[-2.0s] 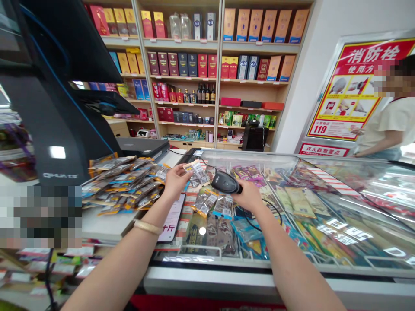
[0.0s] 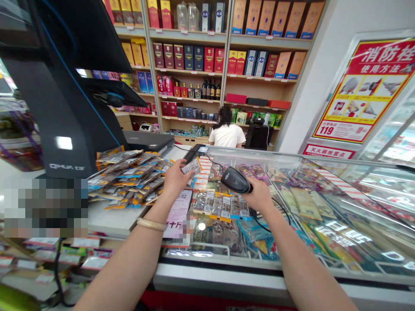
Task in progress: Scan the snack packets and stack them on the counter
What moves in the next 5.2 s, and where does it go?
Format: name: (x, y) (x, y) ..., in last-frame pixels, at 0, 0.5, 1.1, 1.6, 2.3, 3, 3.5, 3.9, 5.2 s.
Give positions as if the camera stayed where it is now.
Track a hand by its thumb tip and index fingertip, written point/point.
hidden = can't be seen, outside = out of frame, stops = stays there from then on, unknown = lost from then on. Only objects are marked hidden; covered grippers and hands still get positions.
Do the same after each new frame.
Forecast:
black handheld barcode scanner: (235, 181) (231, 183) (236, 179) (236, 180) (236, 180) (235, 179) (235, 178) (237, 174) (242, 175)
clear snack packet with orange edges: (192, 168) (205, 179) (207, 192) (203, 202) (203, 202) (203, 202) (203, 202) (203, 202) hidden
clear snack packet with blue edges: hidden (175, 173) (175, 173) (175, 173) (187, 173) (203, 162) (207, 161) (211, 164) (219, 203)
left hand: (191, 171)/(186, 162) (201, 170)/(197, 163) (208, 181)/(209, 176) (205, 179)/(208, 177) (193, 177)/(191, 173) (203, 173)/(200, 171) (205, 173)/(203, 172) (212, 177)/(208, 176) (187, 174)/(184, 168)

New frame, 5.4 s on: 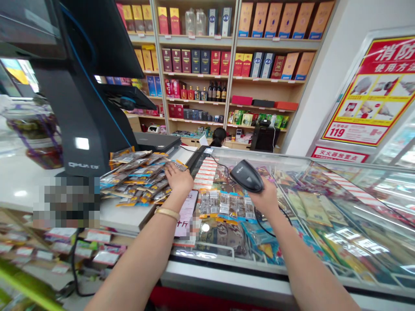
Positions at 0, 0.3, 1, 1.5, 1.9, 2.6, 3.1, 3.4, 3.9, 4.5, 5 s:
black handheld barcode scanner: (247, 176) (246, 177) (245, 176) (240, 180) (242, 178) (265, 168) (254, 172) (251, 174) (246, 176) (229, 192) (232, 188)
clear snack packet with orange edges: (178, 166) (179, 168) (202, 160) (212, 165) (214, 167) (241, 199) (240, 202) (240, 202) (240, 202) hidden hidden
clear snack packet with blue edges: hidden hidden hidden hidden hidden hidden hidden (156, 164) (167, 170) (195, 191) (191, 192)
right hand: (247, 188)/(248, 183) (247, 187)/(248, 185) (246, 187)/(246, 183) (239, 192)/(238, 185) (241, 190)/(241, 183) (258, 178)/(261, 180) (252, 183)/(255, 179) (250, 185)/(251, 181) (246, 187)/(247, 181) (238, 200)/(233, 193) (242, 197)/(236, 189)

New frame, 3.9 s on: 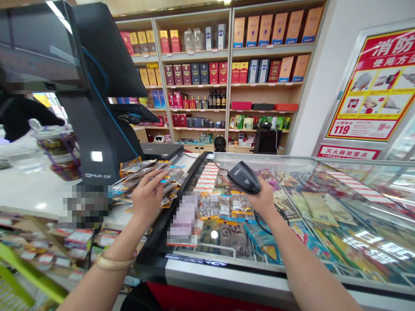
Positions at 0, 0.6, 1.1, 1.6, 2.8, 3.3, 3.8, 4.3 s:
black handheld barcode scanner: (244, 178) (228, 194) (231, 190) (232, 189) (233, 189) (228, 194) (224, 197) (236, 185)
clear snack packet with blue edges: (170, 175) (196, 194) (192, 195) (209, 202) (206, 205) (206, 205) hidden hidden
clear snack packet with orange edges: hidden hidden hidden hidden (146, 165) (192, 183) (201, 187) (221, 202)
left hand: (162, 182)/(168, 174) (193, 207)/(193, 201) (191, 206)/(193, 193) (208, 220)/(213, 205) (147, 170)/(139, 160) (185, 193)/(185, 172) (200, 195)/(199, 177) (231, 206)/(217, 197)
right hand: (243, 188)/(245, 183) (237, 202)/(232, 194) (241, 199)/(235, 191) (242, 198)/(235, 188) (242, 198)/(235, 189) (237, 202)/(231, 193) (233, 203)/(228, 195) (245, 194)/(240, 187)

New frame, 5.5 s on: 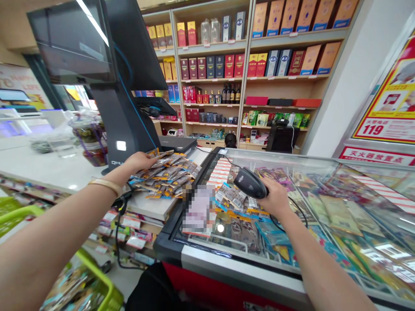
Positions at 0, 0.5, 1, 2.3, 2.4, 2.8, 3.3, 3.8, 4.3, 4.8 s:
black handheld barcode scanner: (250, 184) (250, 184) (250, 183) (260, 175) (259, 175) (260, 176) (258, 179) (257, 179) stops
clear snack packet with orange edges: (158, 155) (160, 154) (170, 142) (233, 191) (236, 193) (237, 192) (237, 192) (237, 192) (237, 192) hidden
clear snack packet with orange edges: hidden hidden hidden hidden hidden hidden (162, 158) (155, 157) (148, 149) (185, 157)
left hand: (158, 160)/(151, 164) (152, 156)/(147, 162) (156, 146)/(157, 146) (231, 183)/(230, 184) (235, 184)/(234, 186) (231, 192)/(231, 188) (159, 157)/(155, 162) (151, 161)/(147, 162) (142, 148)/(136, 151) (178, 167)/(177, 158)
right hand: (259, 193)/(253, 184) (259, 194)/(252, 184) (258, 191)/(253, 183) (261, 185)/(261, 181) (261, 185)/(261, 181) (262, 186)/(262, 184) (260, 189)/(258, 180) (259, 189)/(258, 183) stops

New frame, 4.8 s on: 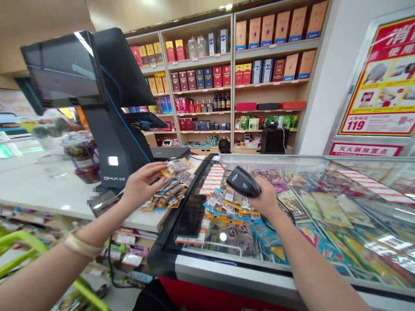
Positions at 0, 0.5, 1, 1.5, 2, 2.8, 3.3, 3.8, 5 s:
black handheld barcode scanner: (243, 182) (235, 190) (244, 180) (245, 182) (242, 185) (237, 189) (235, 190) (232, 192) (236, 189)
clear snack packet with orange edges: (175, 168) (201, 189) (216, 190) (218, 194) (218, 194) hidden hidden hidden hidden
clear snack packet with orange edges: hidden hidden hidden hidden (153, 174) (188, 186) (187, 181) (191, 182) (209, 197)
left hand: (168, 177)/(168, 168) (185, 202)/(193, 195) (208, 201)/(211, 189) (203, 204)/(210, 195) (155, 177)/(145, 170) (186, 195)/(188, 174) (196, 182)/(192, 180) (200, 182)/(197, 178) (207, 199)/(209, 205)
right hand: (247, 191)/(247, 187) (241, 198)/(238, 192) (248, 190)/(247, 184) (248, 191)/(246, 185) (247, 193)/(244, 188) (241, 197)/(240, 191) (238, 199)/(237, 190) (239, 201)/(235, 193) (237, 198)/(239, 191)

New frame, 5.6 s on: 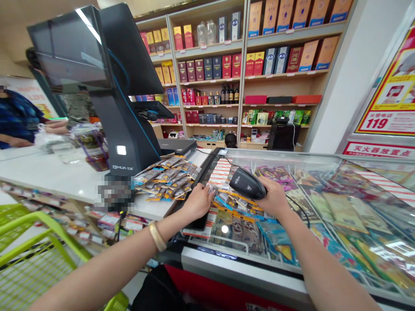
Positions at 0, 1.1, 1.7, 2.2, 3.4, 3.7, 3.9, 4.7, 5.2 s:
black handheld barcode scanner: (247, 184) (247, 185) (238, 195) (242, 189) (245, 191) (244, 190) (245, 189) (239, 195) (241, 189)
clear snack packet with blue edges: hidden (157, 176) (198, 197) (216, 229) stops
clear snack packet with brown contents: hidden hidden hidden hidden (143, 171) (132, 170) (121, 163) (194, 196) (214, 214)
left hand: (214, 193)/(214, 194) (156, 185)/(152, 167) (193, 206)/(198, 186) (215, 248)/(217, 230) (136, 176)/(135, 182) (124, 171)/(123, 174) (115, 166)/(117, 167) (177, 207)/(189, 206) (199, 224)/(212, 219)
right hand: (247, 193)/(250, 186) (247, 195)/(248, 188) (245, 202)/(238, 193) (250, 198)/(244, 188) (251, 199)/(246, 190) (251, 198)/(246, 190) (251, 198)/(245, 189) (246, 203)/(239, 194) (249, 199)/(243, 190)

